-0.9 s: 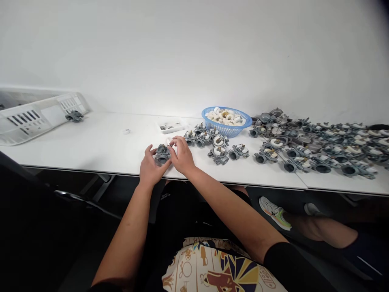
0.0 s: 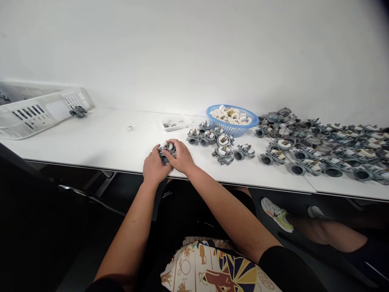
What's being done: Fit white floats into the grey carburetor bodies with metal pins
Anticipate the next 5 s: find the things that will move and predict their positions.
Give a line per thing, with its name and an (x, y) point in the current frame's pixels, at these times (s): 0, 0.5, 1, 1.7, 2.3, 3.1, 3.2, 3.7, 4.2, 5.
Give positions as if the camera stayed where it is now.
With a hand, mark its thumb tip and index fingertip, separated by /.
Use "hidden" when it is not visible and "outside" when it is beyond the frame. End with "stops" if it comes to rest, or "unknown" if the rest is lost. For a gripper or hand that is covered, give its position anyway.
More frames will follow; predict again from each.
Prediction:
right hand: (164, 150)/(166, 143) (171, 148)/(169, 141) (174, 147)/(169, 142) (172, 149)/(166, 145) (172, 149)/(168, 150) (170, 153)/(170, 143) (171, 152)/(170, 144) (171, 151)/(169, 149) (171, 151)/(170, 149) (169, 154)/(169, 147)

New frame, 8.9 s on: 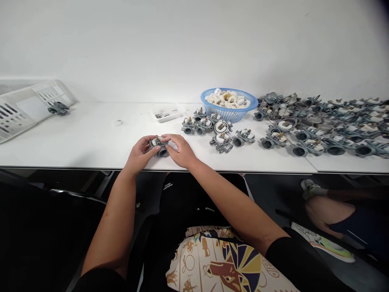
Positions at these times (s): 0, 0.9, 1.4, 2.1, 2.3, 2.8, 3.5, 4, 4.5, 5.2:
grey carburetor body: (160, 146) (161, 145) (160, 145) (158, 146) (158, 144) (158, 139) (162, 140) stops
white plastic float: (157, 141) (159, 142) (157, 141) (156, 142) (156, 141) (158, 137) (162, 139) (162, 138) stops
left hand: (161, 147)/(158, 138) (165, 147)/(158, 141) (163, 146)/(159, 136) (163, 143)/(157, 136) (162, 143)/(158, 136) (161, 145)/(159, 136) (163, 143)/(161, 135) (164, 141)/(162, 134) (166, 138)/(163, 131) (166, 138)/(164, 132)
right hand: (167, 145)/(160, 142) (163, 146)/(161, 136) (162, 146)/(160, 140) (165, 141)/(160, 140) (163, 144)/(159, 140) (153, 138)/(150, 131) (168, 113)/(164, 112) (172, 116)/(170, 118) (167, 120)/(169, 118) (163, 82)/(175, 88)

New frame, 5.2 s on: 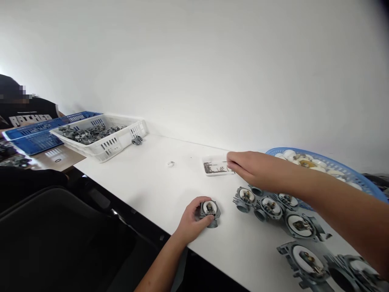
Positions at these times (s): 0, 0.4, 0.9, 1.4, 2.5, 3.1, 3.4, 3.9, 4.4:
small metal pin: (225, 161) (225, 183) (225, 209) (225, 235) (217, 215) (215, 215) stops

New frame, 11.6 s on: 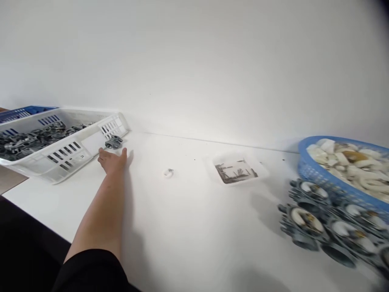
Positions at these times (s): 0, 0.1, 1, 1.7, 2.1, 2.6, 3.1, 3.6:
grey carburetor body: (114, 143) (115, 143) (119, 167) (237, 257) (255, 277) outside (247, 285) (241, 278)
left hand: (127, 150)/(101, 150) (126, 145)/(101, 143) (126, 170)/(110, 164) (215, 254)/(236, 253) (229, 272)/(255, 269) outside outside/(218, 239) outside/(216, 247)

